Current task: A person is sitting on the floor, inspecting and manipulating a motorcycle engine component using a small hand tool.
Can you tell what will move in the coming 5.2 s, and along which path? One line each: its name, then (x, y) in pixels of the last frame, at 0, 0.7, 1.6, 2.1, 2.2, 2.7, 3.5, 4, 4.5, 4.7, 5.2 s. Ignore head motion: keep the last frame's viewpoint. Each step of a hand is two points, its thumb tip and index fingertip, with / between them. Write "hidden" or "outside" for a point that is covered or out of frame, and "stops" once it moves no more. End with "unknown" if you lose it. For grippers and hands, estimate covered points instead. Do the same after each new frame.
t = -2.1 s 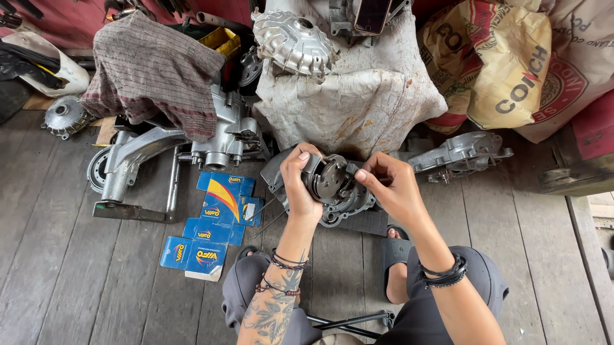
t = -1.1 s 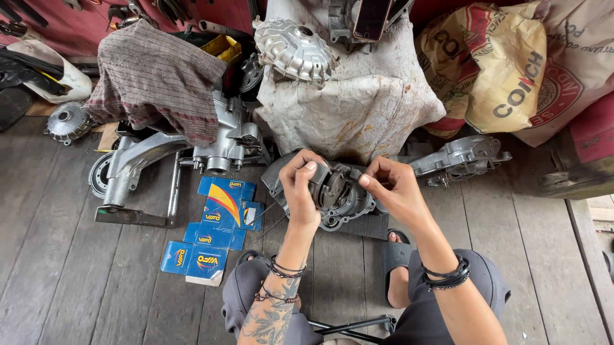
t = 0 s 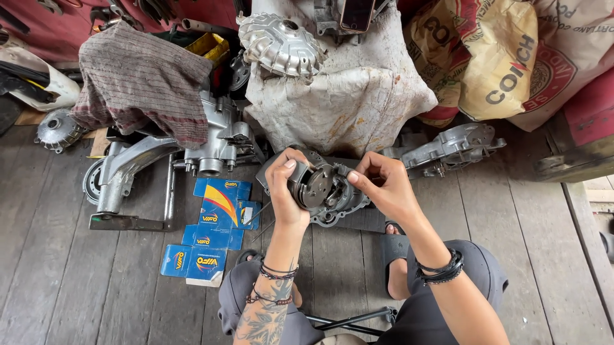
small dark hand brush: (362, 178) (361, 180) (346, 200) (341, 205) (340, 202) (359, 185) (358, 186) (350, 199) (356, 189) (357, 193) (349, 207)
left hand: (294, 161)/(307, 171) (299, 160)/(311, 168) (287, 160)/(299, 167) (288, 155)/(301, 164) (289, 158)/(299, 165) (299, 158)/(310, 168) (296, 156)/(307, 166) (295, 155)/(307, 167) (296, 153)/(308, 165) (301, 155)/(312, 166) (308, 153)/(314, 168)
right hand: (348, 174)/(358, 183) (345, 176)/(356, 185) (323, 203)/(339, 201) (320, 209)/(337, 207) (318, 204)/(334, 206) (340, 179)/(351, 190) (338, 187)/(354, 184) (327, 206)/(344, 198) (335, 193)/(352, 188) (336, 204)/(353, 189) (327, 222)/(344, 202)

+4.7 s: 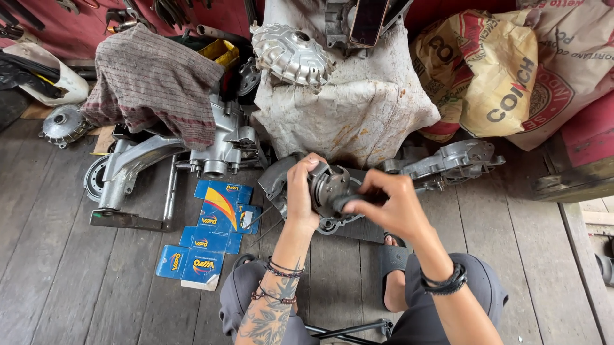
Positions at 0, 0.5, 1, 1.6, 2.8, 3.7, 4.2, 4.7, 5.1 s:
round metal gear selector housing: (327, 189) (332, 185) (332, 190) (331, 188) (330, 184) (345, 195) (341, 194) stops
small dark hand brush: (366, 199) (357, 213) (368, 203) (369, 195) (365, 193) (375, 204) (373, 200) stops
left hand: (314, 159)/(323, 170) (321, 157)/(326, 173) (320, 160)/(327, 173) (317, 158)/(325, 174) (311, 158)/(320, 172) (337, 166)/(337, 182) (333, 164)/(337, 180) stops
right hand: (344, 208)/(362, 196) (335, 226)/(352, 208) (346, 212)/(365, 200) (346, 195)/(361, 195) (349, 188)/(360, 211) (351, 220)/(368, 202) (351, 212)/(369, 200) (353, 211)/(372, 202) (354, 211)/(376, 204)

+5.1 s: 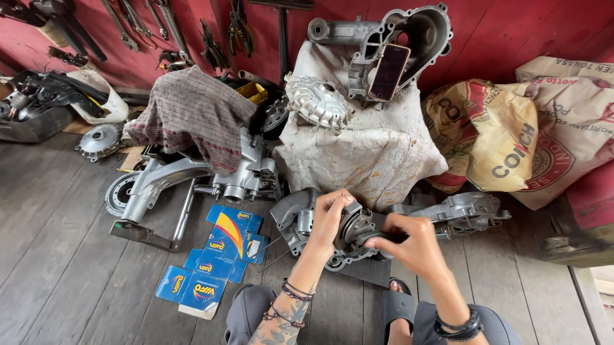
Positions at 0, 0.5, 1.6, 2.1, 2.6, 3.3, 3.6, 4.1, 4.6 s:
small dark hand brush: (390, 236) (375, 247) (395, 231) (382, 243) (377, 249) (394, 235) stops
right hand: (367, 244)/(388, 240) (354, 256)/(374, 248) (372, 236)/(391, 234) (360, 250)/(379, 244) (357, 258)/(377, 250) (370, 239)/(390, 239) (370, 235)/(389, 236) (374, 231)/(390, 236) (369, 232)/(384, 237)

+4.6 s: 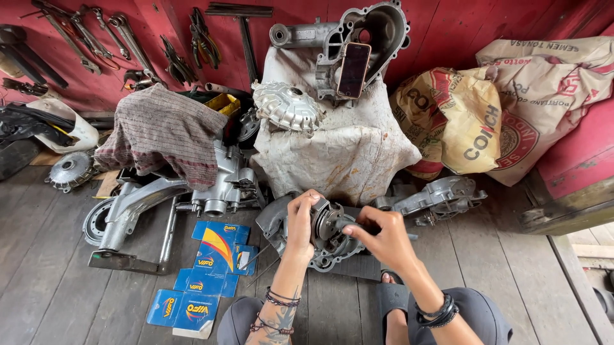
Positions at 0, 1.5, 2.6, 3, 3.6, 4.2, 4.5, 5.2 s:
round metal gear selector housing: (327, 220) (315, 207) (360, 226) (326, 208) (320, 213) (315, 211) (318, 216) (316, 216)
small dark hand brush: (366, 228) (355, 219) (395, 204) (384, 200) (361, 209) (355, 227) (358, 222) (363, 224)
left hand: (317, 196)/(321, 209) (288, 180)/(318, 191) (362, 257)/(366, 208) (296, 183)/(337, 186) (291, 189)/(325, 191) (296, 194)/(318, 189) (297, 193)/(324, 196) (305, 201)/(325, 197)
right hand: (344, 229)/(359, 231) (327, 232)/(341, 213) (370, 209)/(367, 198) (388, 192)/(382, 185) (357, 203)/(352, 203) (340, 223)/(349, 222) (344, 215)/(350, 220) (348, 214)/(353, 218)

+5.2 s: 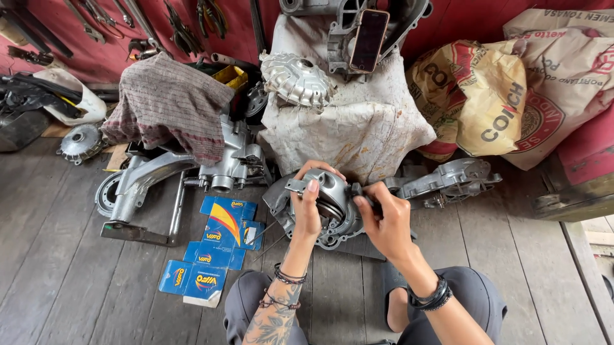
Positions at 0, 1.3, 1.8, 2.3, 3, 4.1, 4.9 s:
small dark hand brush: (373, 205) (373, 206) (373, 206) (367, 208) (365, 208) (366, 214) (364, 192)
left hand: (314, 180)/(334, 176) (317, 185)/(330, 176) (331, 188)/(335, 178) (310, 177)/(334, 177) (309, 176)/(336, 178) (302, 173)/(336, 176) (294, 152)/(326, 155)
right hand: (358, 195)/(363, 198) (355, 201)/(360, 202) (357, 203)/(361, 204) (351, 203)/(354, 204) (350, 203)/(354, 206) (347, 206)/(353, 209) (347, 183)/(355, 189)

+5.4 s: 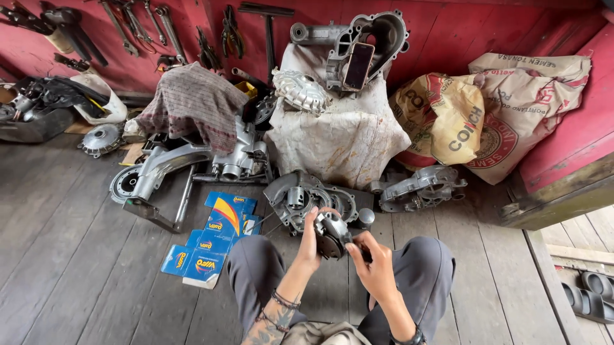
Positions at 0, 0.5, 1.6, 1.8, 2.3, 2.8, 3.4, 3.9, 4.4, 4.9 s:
round metal gear selector housing: (331, 235) (327, 284) (332, 312) (330, 312) (325, 321) (329, 323) (329, 324) stops
small dark hand brush: (363, 251) (365, 299) (383, 325) (381, 337) (381, 341) (381, 334) (379, 339) (377, 342) outside (378, 340)
left hand: (314, 209)/(337, 217) (308, 249)/(338, 264) (297, 296)/(336, 284) (293, 290)/(333, 282) (289, 297)/(333, 291) (299, 310)/(337, 295) (301, 309)/(337, 300) (302, 310)/(336, 301) (306, 311)/(338, 303) (311, 312)/(340, 303)
right hand: (349, 247)/(353, 247) (353, 298)/(358, 296) (368, 314)/(372, 319) (365, 328)/(366, 330) (363, 335)/(366, 333) (365, 326)/(368, 329) (364, 333)/(367, 333) (361, 340)/(367, 337) outside (363, 338)/(369, 337)

